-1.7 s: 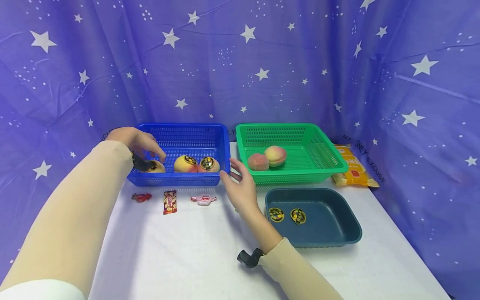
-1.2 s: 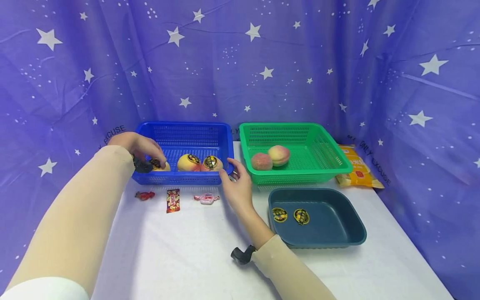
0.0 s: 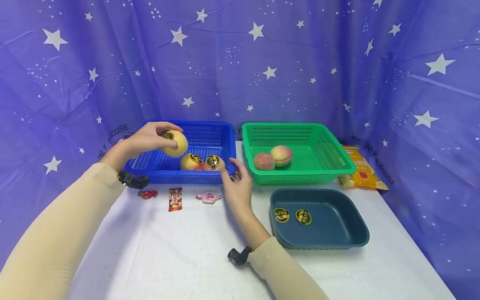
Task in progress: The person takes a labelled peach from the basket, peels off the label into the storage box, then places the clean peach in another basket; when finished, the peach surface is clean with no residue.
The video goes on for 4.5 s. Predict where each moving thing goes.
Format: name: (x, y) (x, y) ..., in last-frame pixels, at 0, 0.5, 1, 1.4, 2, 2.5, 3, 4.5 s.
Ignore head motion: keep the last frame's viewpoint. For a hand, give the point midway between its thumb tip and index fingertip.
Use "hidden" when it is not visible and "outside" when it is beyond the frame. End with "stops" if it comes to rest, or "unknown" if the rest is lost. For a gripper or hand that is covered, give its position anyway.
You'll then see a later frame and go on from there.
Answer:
yellow peach with red tip: (175, 143) (192, 154) (209, 188) (218, 218) (223, 229) stops
round black and gold label: (169, 137) (183, 150) (200, 186) (212, 214) (221, 224) (221, 225) (220, 225) (250, 214)
left hand: (190, 140) (205, 151) (222, 188) (231, 217) (237, 229) (237, 228) (235, 223) (236, 230)
right hand: (236, 164) (237, 164) (237, 164) (237, 164) (237, 164) (240, 171) (231, 213) (262, 208)

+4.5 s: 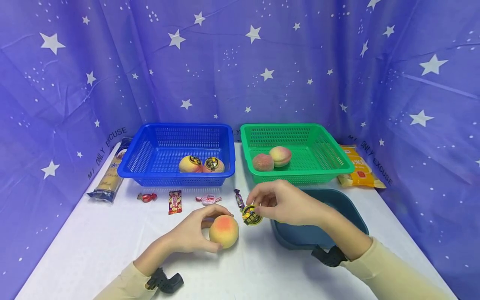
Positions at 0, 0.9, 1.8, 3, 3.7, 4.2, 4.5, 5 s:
yellow peach with red tip: (223, 232) (224, 231) (224, 231) (247, 229) (275, 175) (270, 149) (264, 140) (259, 137)
round black and gold label: (251, 215) (288, 223) (292, 235) stops
left hand: (237, 231) (237, 231) (237, 231) (261, 227) (287, 174) (283, 147) (278, 138) (272, 133)
right hand: (263, 209) (299, 216) (303, 234) (350, 160) (355, 162) stops

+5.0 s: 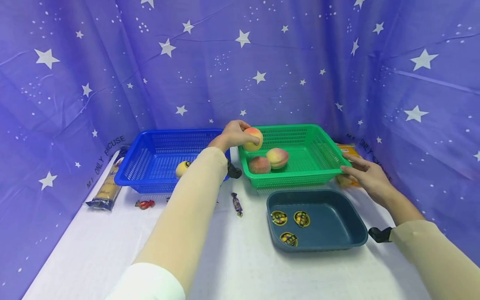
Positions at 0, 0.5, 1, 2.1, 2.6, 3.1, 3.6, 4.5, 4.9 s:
yellow peach with red tip: (252, 139) (254, 147) (261, 151) stops
yellow peach with orange blush: (183, 169) (183, 169) (183, 169) (183, 169) (183, 169) (185, 170) (184, 169) (190, 168) (198, 203)
round black and gold label: (187, 164) (187, 164) (187, 164) (187, 164) (187, 164) (188, 165) (187, 164) (189, 158) (198, 195)
left hand: (266, 135) (268, 138) (262, 136) (204, 163) (202, 168) (202, 167) (201, 167) (205, 163) (214, 199)
right hand: (352, 159) (352, 160) (351, 160) (279, 165) (242, 169) (233, 167) stops

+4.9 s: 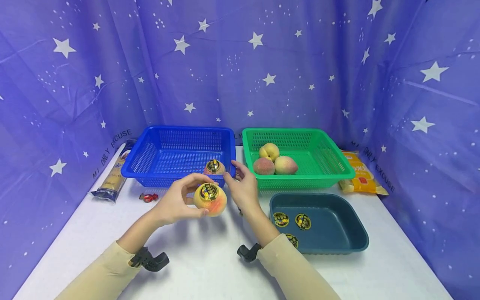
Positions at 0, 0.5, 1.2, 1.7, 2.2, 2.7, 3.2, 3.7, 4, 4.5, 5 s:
yellow peach with orange blush: (210, 199) (222, 227) (223, 232) stops
round black and gold label: (209, 192) (223, 220) (226, 226) (226, 227) (227, 227) (228, 232) (243, 239) (273, 219) (293, 214) (315, 215) (323, 220)
left hand: (221, 197) (234, 225) (235, 228) (235, 228) (235, 228) (235, 231) stops
right hand: (239, 167) (239, 166) (241, 180) (233, 217) (234, 224) (241, 228) (254, 234) (284, 212) (303, 208) (327, 210) (337, 214)

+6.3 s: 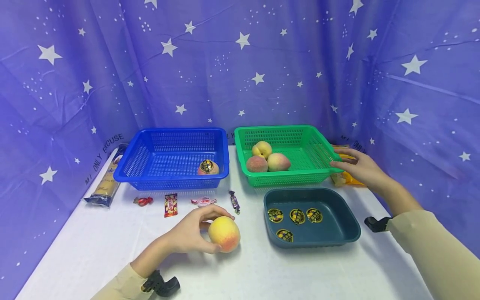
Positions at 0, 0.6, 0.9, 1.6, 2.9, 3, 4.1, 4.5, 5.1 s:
yellow peach with orange blush: (224, 234) (255, 235) (273, 205) (282, 160) (301, 161) (302, 163) (281, 149) stops
left hand: (237, 232) (267, 232) (284, 202) (294, 155) (312, 156) (311, 159) (253, 134) (224, 150) (216, 159)
right hand: (344, 157) (344, 159) (345, 159) (345, 159) (345, 158) (344, 159) (307, 159) (269, 165) (233, 167)

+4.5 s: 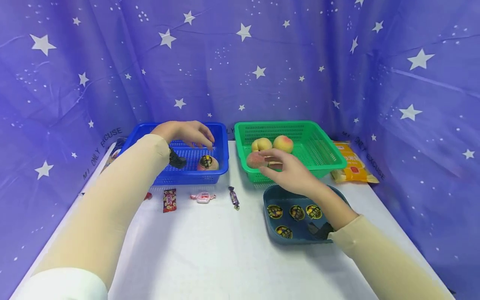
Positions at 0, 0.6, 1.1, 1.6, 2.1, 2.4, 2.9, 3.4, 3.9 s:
pale pink peach: (208, 164) (208, 164) (207, 164) (204, 163) (197, 158) (195, 153) (198, 160) (201, 202) (211, 227)
round black and gold label: (206, 161) (206, 161) (208, 161) (206, 164) (194, 157) (190, 152) (190, 157) (194, 200) (209, 224)
left hand: (224, 146) (215, 155) (220, 161) (222, 164) (212, 152) (207, 147) (208, 153) (215, 195) (227, 222)
right hand: (269, 162) (233, 163) (231, 160) stops

